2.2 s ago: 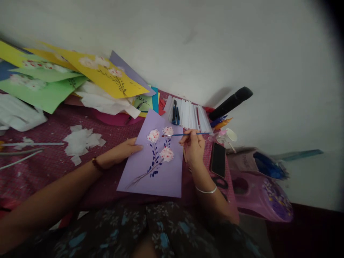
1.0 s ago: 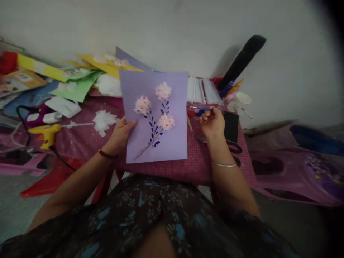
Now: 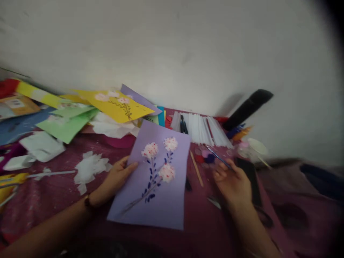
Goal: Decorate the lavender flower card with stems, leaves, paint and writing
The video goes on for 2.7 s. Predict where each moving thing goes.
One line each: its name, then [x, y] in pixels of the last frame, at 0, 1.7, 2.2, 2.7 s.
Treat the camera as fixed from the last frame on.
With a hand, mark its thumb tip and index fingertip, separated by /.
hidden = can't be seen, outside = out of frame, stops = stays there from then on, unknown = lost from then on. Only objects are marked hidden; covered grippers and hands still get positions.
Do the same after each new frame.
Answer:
lavender flower card: [154, 176] [164, 189] stops
thin blue paintbrush: [219, 158] hidden hidden [202, 166]
left hand: [140, 164]/[138, 161] [116, 161]/[113, 172] [70, 157]/[72, 157] [64, 179]/[65, 170]

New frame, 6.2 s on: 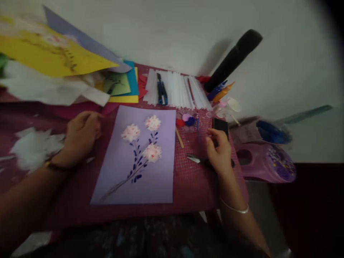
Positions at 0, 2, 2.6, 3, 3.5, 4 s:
left hand: [97, 117]/[98, 123] [188, 149]/[182, 125] unknown
right hand: [205, 139]/[204, 131] [187, 122]/[164, 113] unknown

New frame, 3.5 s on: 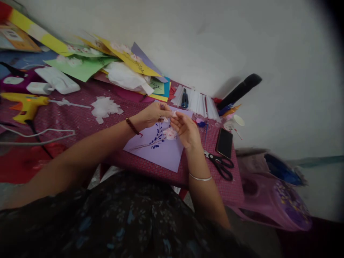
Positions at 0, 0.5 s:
left hand: [176, 114]/[170, 114] [98, 78]/[99, 81]

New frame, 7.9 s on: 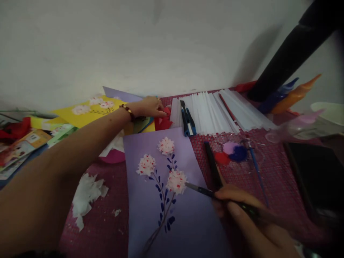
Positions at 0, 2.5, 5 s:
black patterned brush pen: [236, 204] [282, 190] [238, 189]
red paper cutout: [163, 119] [181, 153] [165, 114]
left hand: [164, 114]/[156, 115] [190, 159]/[194, 157] [145, 224]/[148, 232]
right hand: [228, 202]/[217, 197] [245, 205]/[245, 188] [250, 194]/[242, 188]

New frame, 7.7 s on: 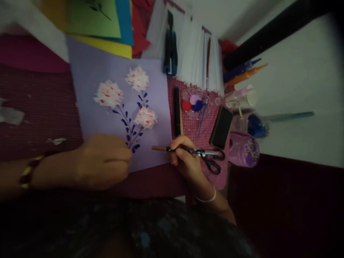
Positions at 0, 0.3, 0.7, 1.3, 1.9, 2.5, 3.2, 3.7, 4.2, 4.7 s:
black patterned brush pen: [188, 150] [185, 154] [186, 146] [186, 163] [178, 160] [155, 171] [178, 150] [180, 148] [176, 167] [177, 203]
right hand: [176, 148]/[172, 149] [176, 148]/[174, 151] [177, 141]/[175, 139] [170, 155]/[169, 163] [155, 169]/[168, 175] [142, 198]/[165, 186] [170, 146]/[164, 152] [167, 144]/[164, 152] [158, 165]/[157, 164] [147, 227]/[148, 217]

